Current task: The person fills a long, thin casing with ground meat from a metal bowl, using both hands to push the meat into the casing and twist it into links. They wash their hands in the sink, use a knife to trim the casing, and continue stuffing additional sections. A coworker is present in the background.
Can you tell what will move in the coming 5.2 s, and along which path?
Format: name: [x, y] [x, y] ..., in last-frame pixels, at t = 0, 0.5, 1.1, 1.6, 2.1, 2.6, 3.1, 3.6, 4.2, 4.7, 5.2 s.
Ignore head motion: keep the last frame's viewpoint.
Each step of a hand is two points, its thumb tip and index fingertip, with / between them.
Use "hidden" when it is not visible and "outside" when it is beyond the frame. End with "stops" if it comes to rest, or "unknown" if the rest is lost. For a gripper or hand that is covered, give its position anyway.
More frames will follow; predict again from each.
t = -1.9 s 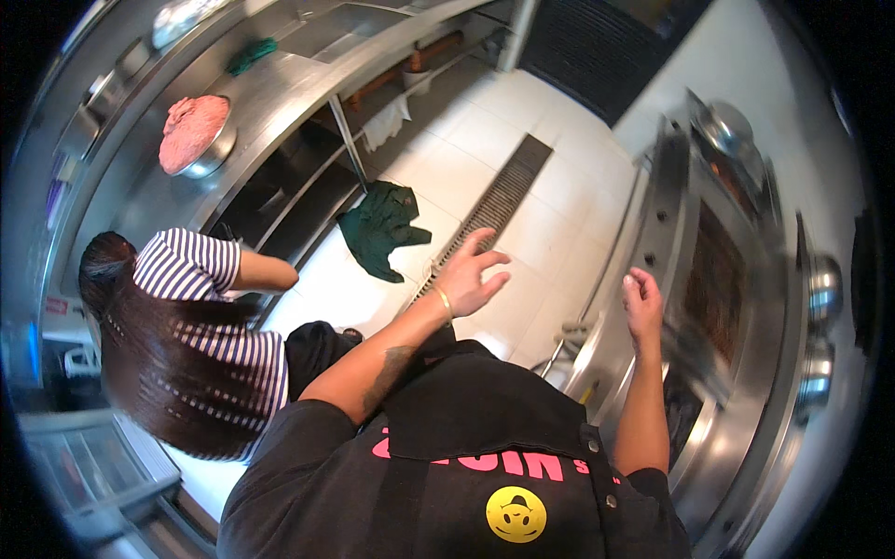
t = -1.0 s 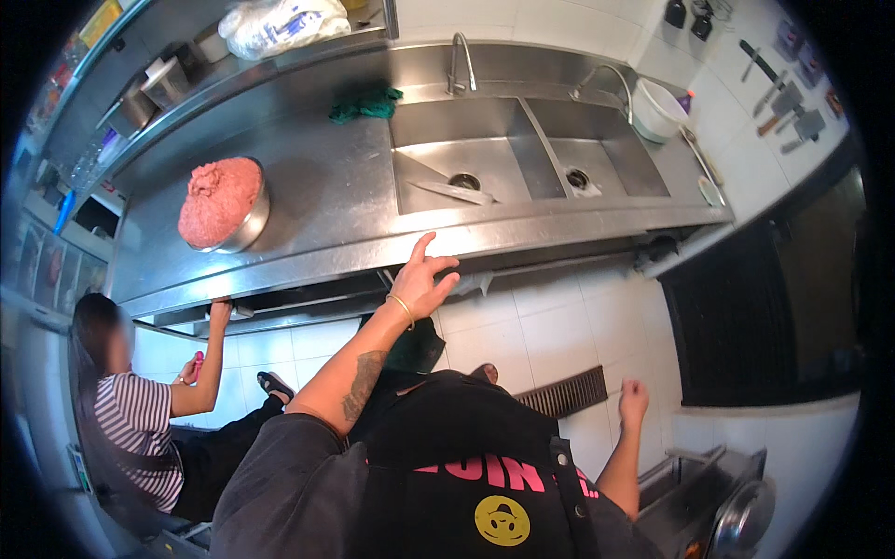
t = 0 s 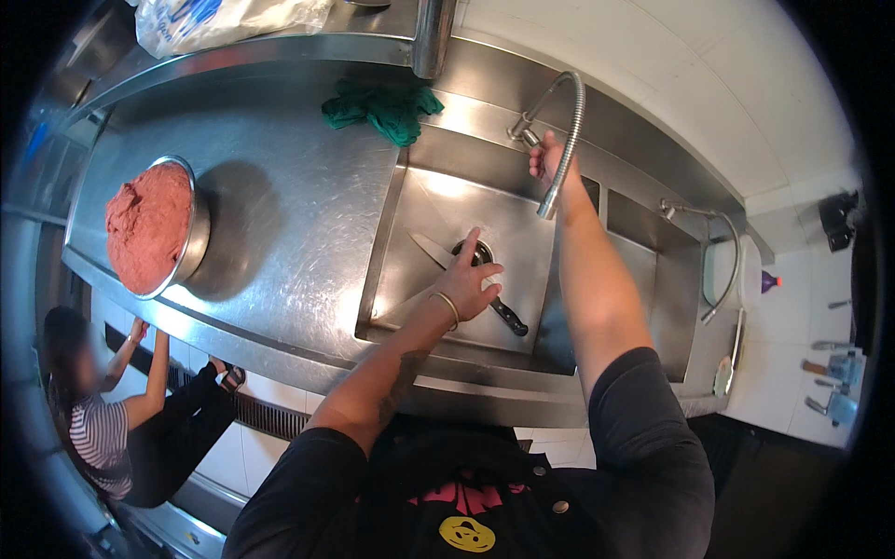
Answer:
left hand: [498, 289]/[500, 269] [505, 291]/[500, 271] [481, 318]/[476, 289] [493, 304]/[488, 287] [495, 321]/[496, 313] [489, 302]/[486, 299] [474, 287]/[476, 289] [431, 299]/[431, 276] [433, 295]/[428, 268] [449, 301]/[437, 288] [451, 304]/[453, 265]
right hand: [548, 134]/[538, 146] [519, 128]/[515, 143] [455, 266]/[451, 272] [480, 276]/[469, 281] [479, 293]/[474, 292] [487, 276]/[476, 281] [467, 294]/[461, 292] [498, 248]/[500, 251] [524, 126]/[517, 133] [504, 257]/[511, 242] [495, 278]/[503, 242]

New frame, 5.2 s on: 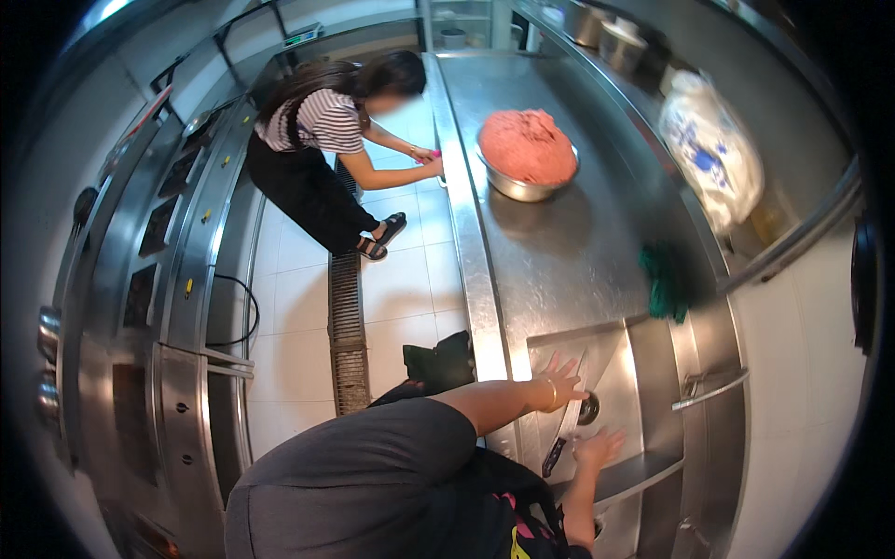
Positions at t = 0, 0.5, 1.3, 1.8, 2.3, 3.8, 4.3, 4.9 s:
empty steel mixing bowl: [48, 398] [48, 398] [48, 398] [48, 398] [44, 399] [287, 319] [505, 264] [572, 257]
left hand: [557, 406]/[584, 394] [374, 412]/[376, 400] [214, 408]/[224, 397] [117, 425]/[117, 426] [59, 404]/[56, 404] [78, 433]/[73, 440] [168, 374]/[161, 371] [296, 281]/[294, 275]
right hand: [579, 433]/[606, 425] [412, 441]/[415, 433] [215, 425]/[211, 426] [171, 339]/[174, 334] [64, 388]/[68, 393] [274, 349]/[279, 336] [469, 305]/[471, 299] [528, 290]/[533, 282]

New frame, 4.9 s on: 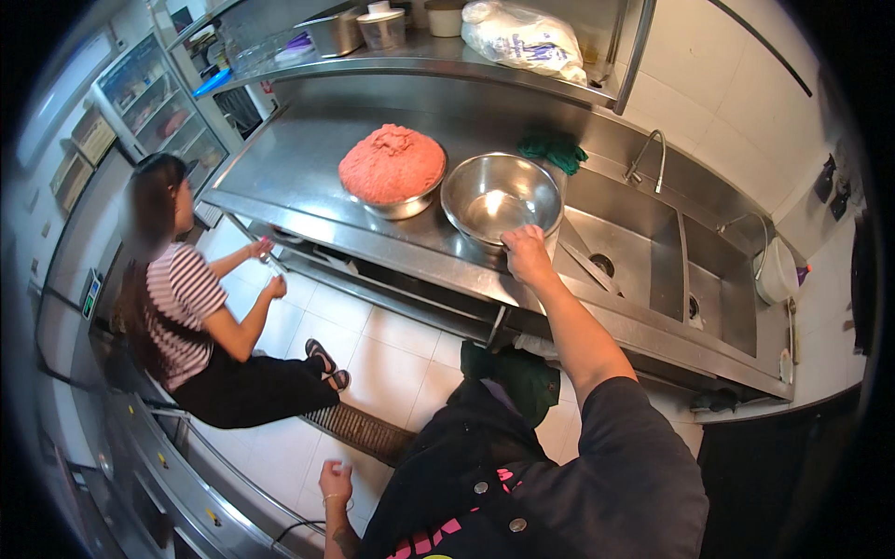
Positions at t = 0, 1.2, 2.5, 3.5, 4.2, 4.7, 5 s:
empty steel mixing bowl: [501, 200] [484, 136] stops
small green cleaning cloth: [554, 151] [504, 233] [433, 166] [528, 214] [440, 258] [327, 212] [437, 216]
left hand: [348, 469]/[339, 467] [441, 228]/[432, 225] [266, 158]/[272, 166] [348, 230]/[345, 232] [386, 358]/[376, 349] [400, 388]/[388, 382] [401, 394]/[397, 389]
right hand: [509, 248]/[506, 240] [507, 226]/[504, 217] [419, 153]/[435, 145] [518, 215]/[513, 207] [413, 283]/[396, 268] [298, 208]/[297, 199] [409, 205]/[410, 189]

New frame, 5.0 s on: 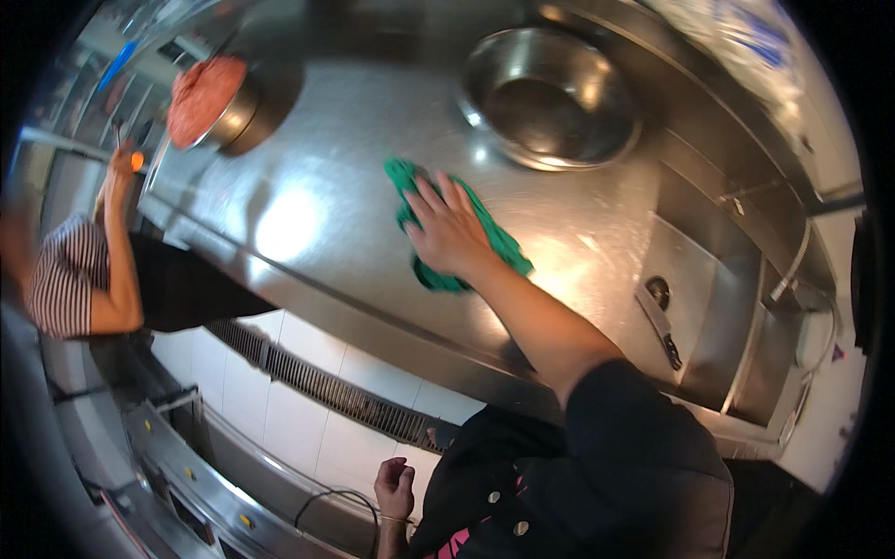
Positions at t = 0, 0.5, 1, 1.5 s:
small green cleaning cloth: [456, 231] [650, 175] hidden hidden
left hand: [409, 469]/[404, 461] [418, 443]/[414, 439] [459, 494]/[457, 487] [431, 503]/[436, 501]
right hand: [409, 219]/[411, 184] [640, 120]/[645, 115] [610, 155]/[622, 145] [408, 484]/[406, 475]

